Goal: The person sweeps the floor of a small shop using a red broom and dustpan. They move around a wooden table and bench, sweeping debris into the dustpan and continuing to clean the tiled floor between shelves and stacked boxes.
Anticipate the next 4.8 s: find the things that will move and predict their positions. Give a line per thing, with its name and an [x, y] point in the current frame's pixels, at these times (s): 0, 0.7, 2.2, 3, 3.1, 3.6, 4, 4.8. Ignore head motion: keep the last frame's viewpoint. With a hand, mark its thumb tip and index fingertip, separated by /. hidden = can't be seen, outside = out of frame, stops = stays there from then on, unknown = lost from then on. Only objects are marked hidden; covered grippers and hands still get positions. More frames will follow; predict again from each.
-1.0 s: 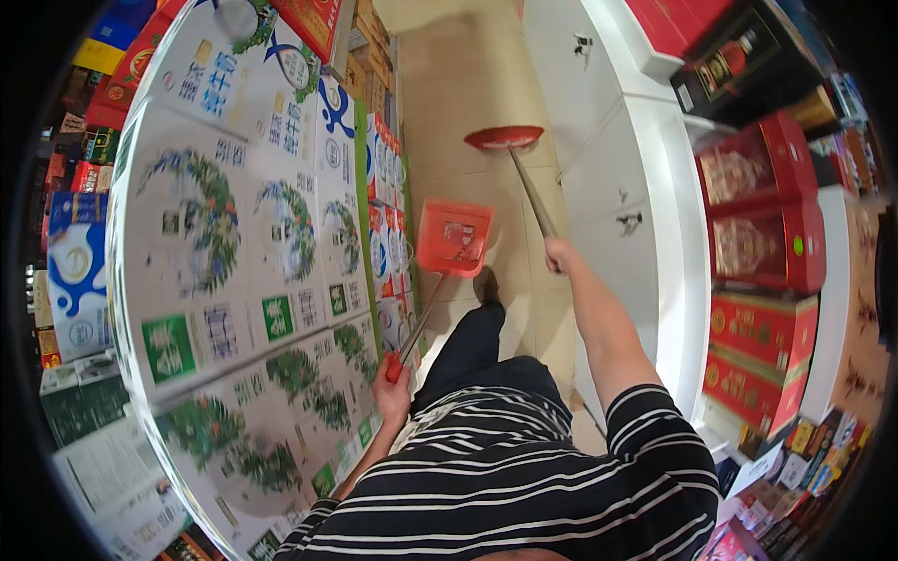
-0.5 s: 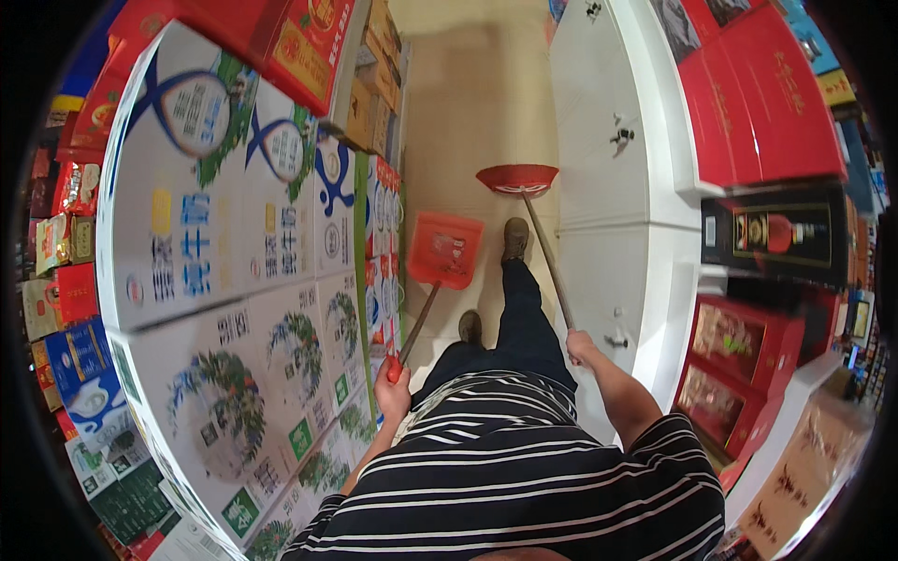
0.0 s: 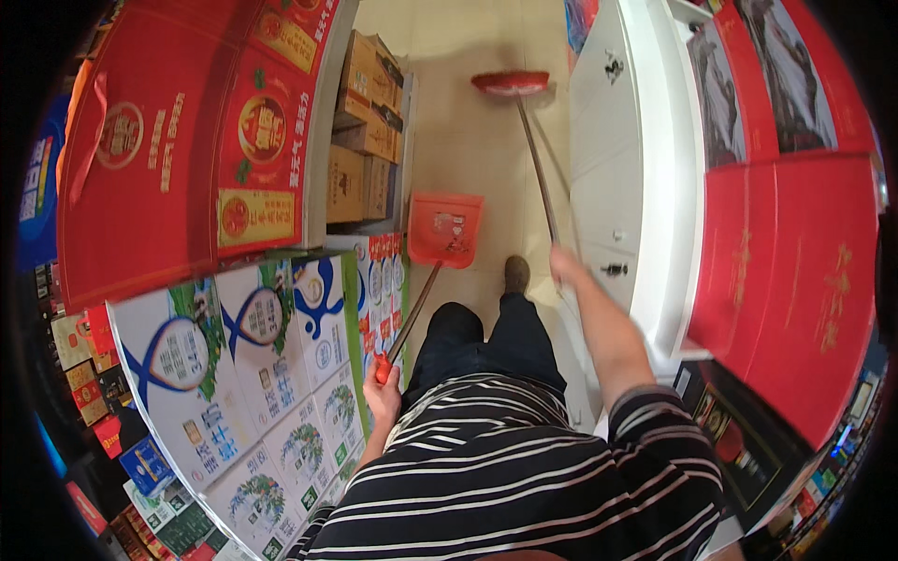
red broom with long handle: [511, 86] outside [424, 13] [422, 56] [423, 19] outside [278, 13] outside
red dustpan with long handle: [445, 231] [432, 67] [438, 76] [438, 153] [447, 130] [442, 71] [427, 60] [417, 24]
left hand: [396, 366]/[382, 356] [381, 168]/[371, 164] [545, 132]/[543, 142] [573, 169]/[569, 180] [556, 168]/[556, 172] [521, 92]/[524, 90] [526, 30]/[531, 27] [494, 13]/[493, 19]
right hand: [549, 250]/[551, 263] [540, 92]/[543, 106] outside outside outside outside [334, 1]/[340, 2] outside

